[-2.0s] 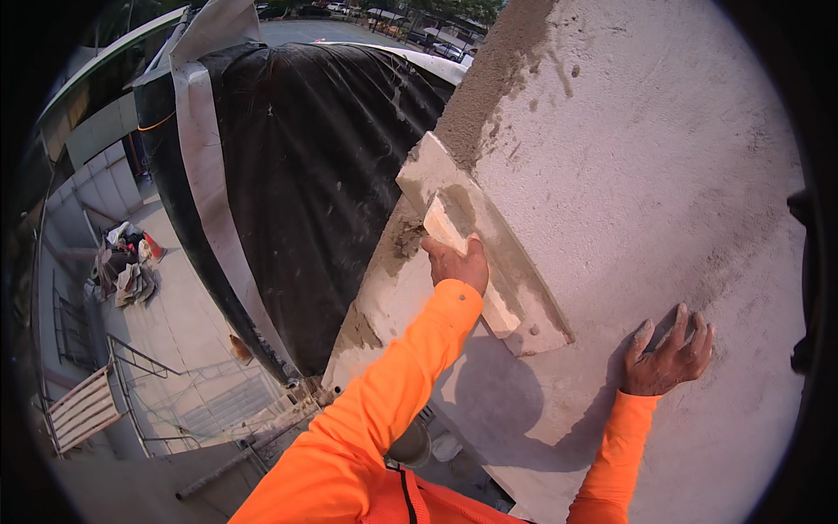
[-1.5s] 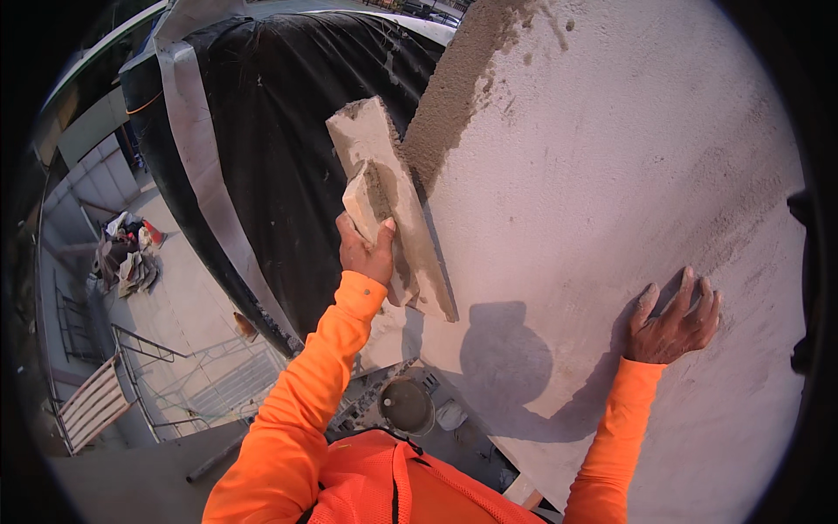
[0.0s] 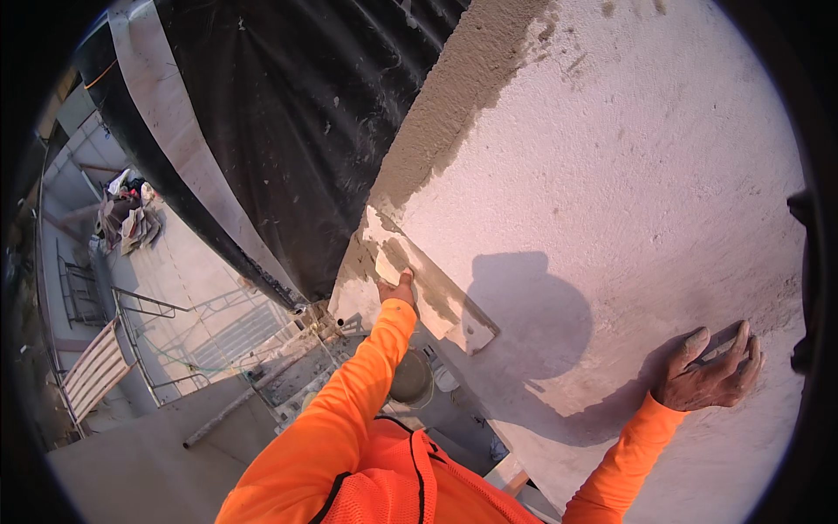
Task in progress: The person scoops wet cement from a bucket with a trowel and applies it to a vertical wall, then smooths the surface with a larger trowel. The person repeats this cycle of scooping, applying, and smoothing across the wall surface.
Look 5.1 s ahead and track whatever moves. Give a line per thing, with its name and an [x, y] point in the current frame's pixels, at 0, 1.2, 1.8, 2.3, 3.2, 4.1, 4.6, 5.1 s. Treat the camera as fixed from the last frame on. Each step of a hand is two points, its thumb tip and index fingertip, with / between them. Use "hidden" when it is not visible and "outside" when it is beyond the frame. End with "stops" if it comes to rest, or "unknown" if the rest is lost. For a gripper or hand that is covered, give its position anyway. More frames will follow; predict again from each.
large wooden plastering float: [427, 280] [450, 281] [430, 261] [464, 254] [454, 260] [453, 267] [476, 17] outside
left hand: [408, 268]/[386, 271] [446, 285]/[419, 284] [418, 251]/[395, 258] [464, 271]/[432, 262] [453, 272]/[423, 264] [456, 281]/[423, 269] outside unknown

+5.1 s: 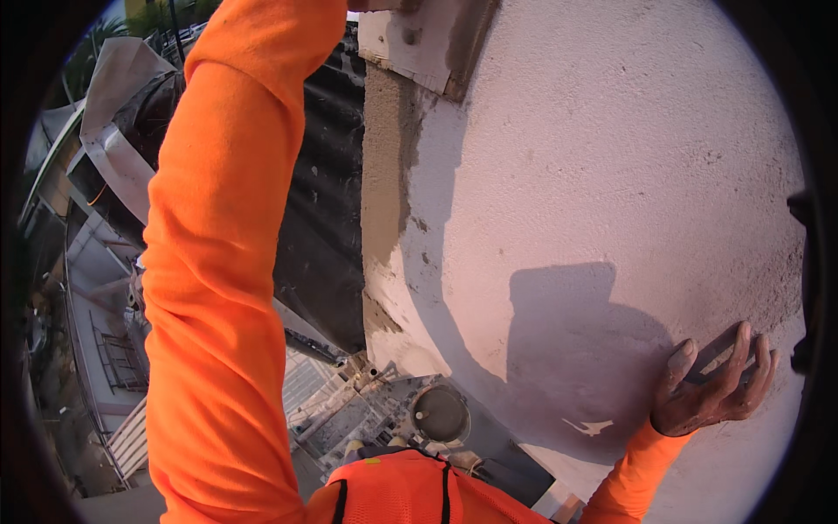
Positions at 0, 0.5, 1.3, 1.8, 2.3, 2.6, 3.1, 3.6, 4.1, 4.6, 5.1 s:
large wooden plastering float: [426, 33] [428, 266] [435, 264] [432, 296] [455, 277] [433, 261] [456, 274] [454, 298] [438, 258] [415, 269] [407, 253]
left hand: outside [437, 295]/[407, 280] [439, 274]/[405, 273] [438, 310]/[415, 315] [460, 311]/[428, 303] [442, 288]/[415, 289] [461, 311]/[431, 304] [460, 316]/[429, 314] [448, 299]/[417, 288] [420, 292]/[392, 281] [408, 277]/[382, 258]

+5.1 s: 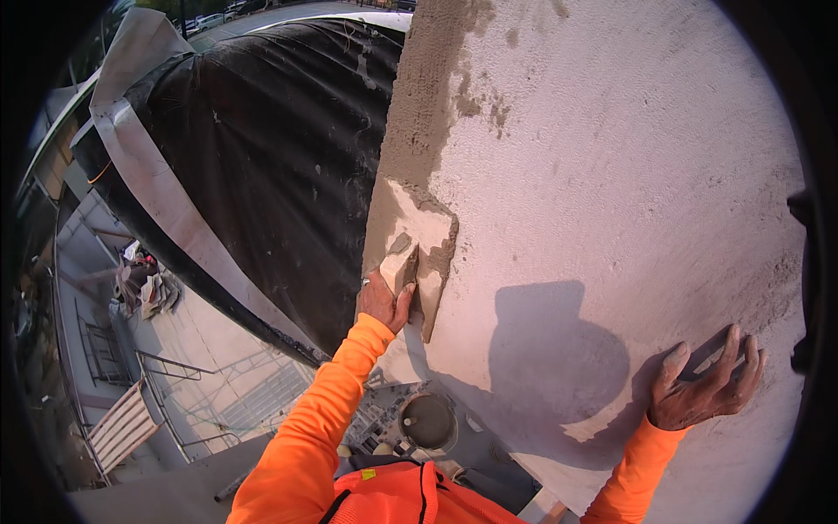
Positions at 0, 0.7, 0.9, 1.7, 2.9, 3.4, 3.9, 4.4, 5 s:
large wooden plastering float: [411, 257] [444, 206] [554, 63] [461, 198] [375, 35] [393, 39] [390, 132] [370, 215] [386, 277]
left hand: [410, 281]/[386, 261] [433, 246]/[400, 210] [503, 125]/[459, 82] [453, 246]/[419, 232] [338, 9]/[360, 2] outside [383, 111]/[401, 100] [359, 197]/[362, 187] [356, 261]/[351, 271]

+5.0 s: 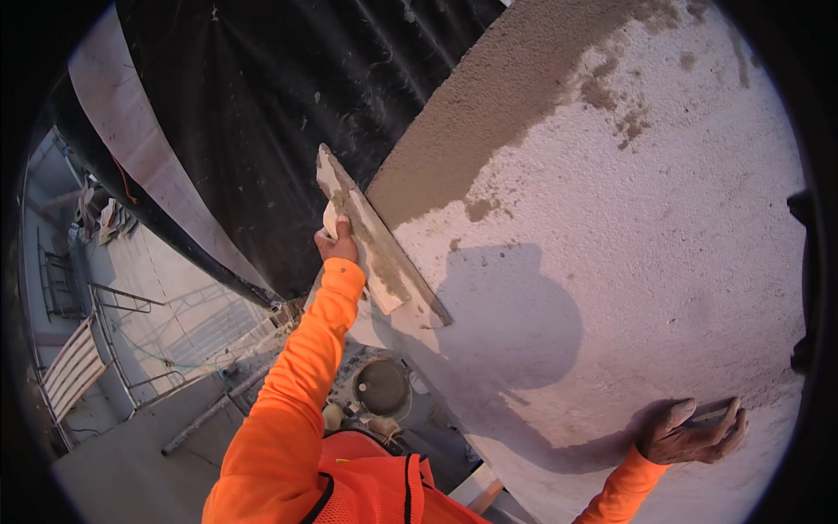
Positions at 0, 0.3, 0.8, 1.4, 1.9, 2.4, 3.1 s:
large wooden plastering float: [373, 237] [398, 234] [396, 250] [458, 277] [477, 306] [505, 88] [449, 142]
left hand: [343, 214]/[333, 223] [385, 231]/[361, 228] [369, 232]/[344, 242] [452, 296]/[419, 271] [464, 333]/[438, 301] [501, 65]/[442, 42] [437, 157]/[399, 129]

